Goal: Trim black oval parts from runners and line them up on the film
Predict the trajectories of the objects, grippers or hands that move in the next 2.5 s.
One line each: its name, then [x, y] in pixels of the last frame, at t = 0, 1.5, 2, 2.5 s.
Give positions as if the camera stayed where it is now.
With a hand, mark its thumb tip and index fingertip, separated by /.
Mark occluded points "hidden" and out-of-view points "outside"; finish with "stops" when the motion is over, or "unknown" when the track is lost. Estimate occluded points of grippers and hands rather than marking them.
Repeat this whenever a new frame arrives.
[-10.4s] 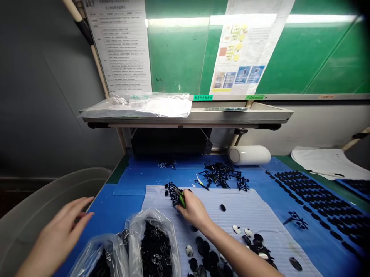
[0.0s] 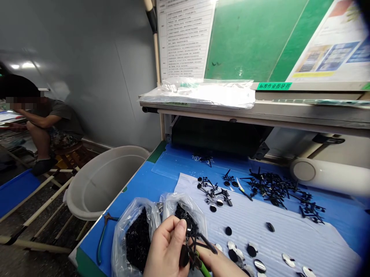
green-handled cutting pliers: [201, 266] [159, 214] [134, 161] [282, 206]
black plastic runner with oval parts: [193, 244] [143, 200] hidden hidden
left hand: [188, 217]/[181, 240] [135, 205]/[143, 220] [99, 166]/[103, 164] [150, 156]/[150, 165]
right hand: outside/[174, 258] [172, 231]/[148, 215] [135, 165]/[137, 163] [285, 226]/[287, 220]

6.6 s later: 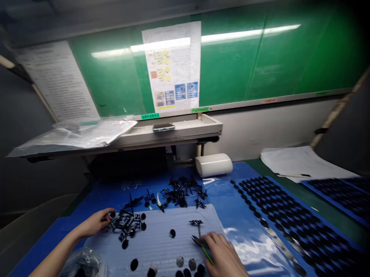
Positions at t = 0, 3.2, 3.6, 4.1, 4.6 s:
right hand: [213, 257]/[201, 242] outside outside outside outside

